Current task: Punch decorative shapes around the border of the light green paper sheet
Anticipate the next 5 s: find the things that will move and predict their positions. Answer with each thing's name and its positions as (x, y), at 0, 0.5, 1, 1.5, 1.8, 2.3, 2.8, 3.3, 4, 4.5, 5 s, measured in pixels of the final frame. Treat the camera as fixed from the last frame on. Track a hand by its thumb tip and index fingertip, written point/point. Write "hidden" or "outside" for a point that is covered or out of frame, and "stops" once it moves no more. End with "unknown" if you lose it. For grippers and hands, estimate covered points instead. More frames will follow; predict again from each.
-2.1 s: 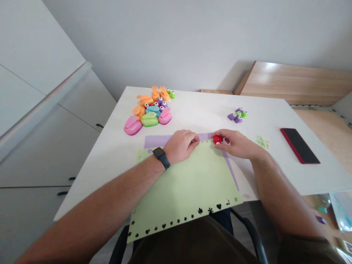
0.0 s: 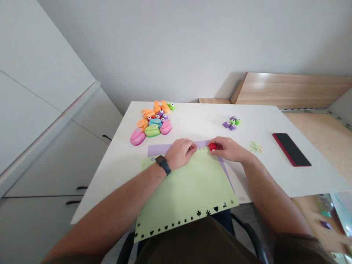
left hand: (196, 150)/(195, 151) (196, 150)/(195, 151) (202, 154)/(197, 149) (217, 158)/(210, 145) (217, 155)/(211, 149) (216, 154)/(213, 149) (216, 156)/(214, 149) (217, 157)/(212, 147) (202, 149)/(201, 150) stops
right hand: (213, 152)/(209, 148) (212, 153)/(210, 150) (212, 153)/(211, 150) (214, 152)/(212, 150) (215, 152)/(213, 150) (214, 152)/(213, 150) (214, 152)/(215, 151) (215, 152)/(213, 150) (214, 148)/(209, 144) (213, 145)/(208, 143) (212, 142)/(207, 142)

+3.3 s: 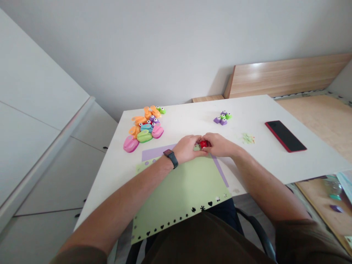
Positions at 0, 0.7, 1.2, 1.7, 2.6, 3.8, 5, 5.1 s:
red craft punch: (204, 144) (203, 139) (202, 138) (201, 138) (200, 140) (200, 140) (205, 134) (205, 134)
left hand: (207, 153)/(203, 144) (192, 147)/(192, 149) stops
right hand: (205, 149)/(204, 147) (204, 145)/(200, 141) (202, 142)/(198, 140) (200, 140)/(197, 140) (199, 138)/(198, 141) (199, 137)/(200, 139) (206, 126)/(204, 136) (206, 126)/(204, 135)

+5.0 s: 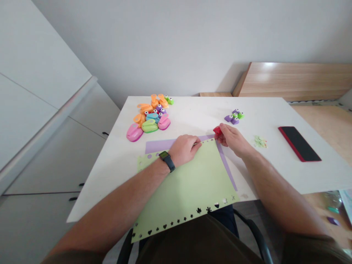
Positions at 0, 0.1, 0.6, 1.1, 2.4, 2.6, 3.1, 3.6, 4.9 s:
red craft punch: (217, 131) (218, 131) (220, 130) (220, 131) (208, 140) (208, 141) (207, 142) (207, 139) (213, 131)
left hand: (201, 144)/(199, 147) (201, 144)/(200, 147) (200, 144)/(200, 146) (202, 144)/(202, 141) (207, 146)/(205, 139) (208, 147)/(205, 141) (207, 148)/(206, 141) (207, 145)/(204, 140) (195, 140)/(199, 136)
right hand: (220, 123)/(215, 133) (221, 123)/(215, 133) (224, 120)/(216, 131) (223, 121)/(217, 132) (211, 135)/(207, 142) (211, 136)/(208, 142) (209, 136)/(210, 144) (209, 133)/(208, 144) (216, 124)/(211, 132)

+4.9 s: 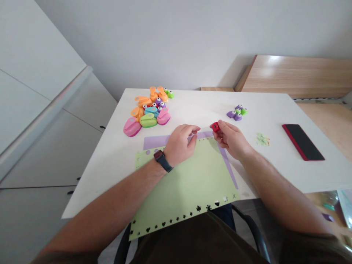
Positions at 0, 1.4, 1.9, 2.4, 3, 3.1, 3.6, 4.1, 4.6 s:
red craft punch: (215, 128) (225, 122) (263, 107) (291, 101) (286, 104) (280, 105) (243, 113) (241, 119) (256, 124)
left hand: (196, 137)/(200, 132) (203, 137)/(202, 140) (241, 138)/(237, 142) unknown
right hand: (218, 120)/(213, 129) (228, 113)/(224, 124) (276, 98)/(256, 110) (313, 92)/(282, 101) (308, 94)/(280, 106) (298, 94)/(275, 106) (244, 110)/(239, 112) (239, 115)/(237, 119) (254, 121)/(256, 127)

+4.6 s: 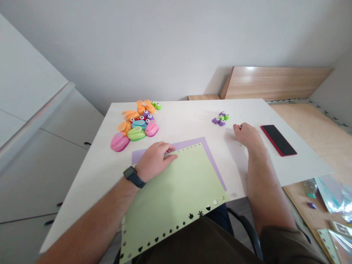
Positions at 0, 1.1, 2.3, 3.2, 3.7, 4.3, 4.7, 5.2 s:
red craft punch: (238, 128) (239, 126) (230, 124) (227, 124) stops
green frog craft punch: (157, 106) (157, 106) (157, 106) (157, 106) (157, 106) (157, 105) (163, 106) (197, 123)
right hand: (235, 126)/(238, 130) (237, 123)/(238, 129) (227, 124)/(227, 124) (225, 127)/(229, 121) (206, 125)/(210, 117) (155, 107)/(158, 103) (159, 107)/(163, 105) (194, 124)/(194, 119)

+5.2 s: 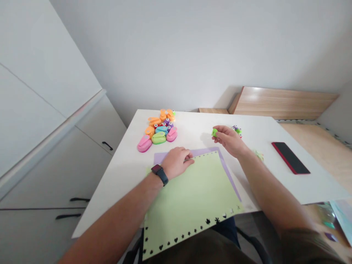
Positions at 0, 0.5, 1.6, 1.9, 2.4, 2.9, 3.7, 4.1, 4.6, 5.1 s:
green frog craft punch: (215, 133) (225, 133) (212, 141) (210, 140) (209, 141) (209, 142) (209, 143) (208, 144) stops
light green paper sheet: (190, 196) (195, 185) (215, 189) (215, 191) (217, 195) stops
left hand: (194, 161)/(191, 160) (194, 154)/(190, 156) (201, 160)/(202, 157) (201, 156)/(197, 163) stops
right hand: (215, 133)/(214, 129) (225, 131)/(223, 130) (210, 145)/(208, 139) (209, 144)/(207, 136) (210, 145)/(206, 137) (209, 145)/(205, 138) (210, 146)/(205, 139) (209, 147)/(204, 141) (208, 151)/(203, 144) (208, 151)/(203, 144)

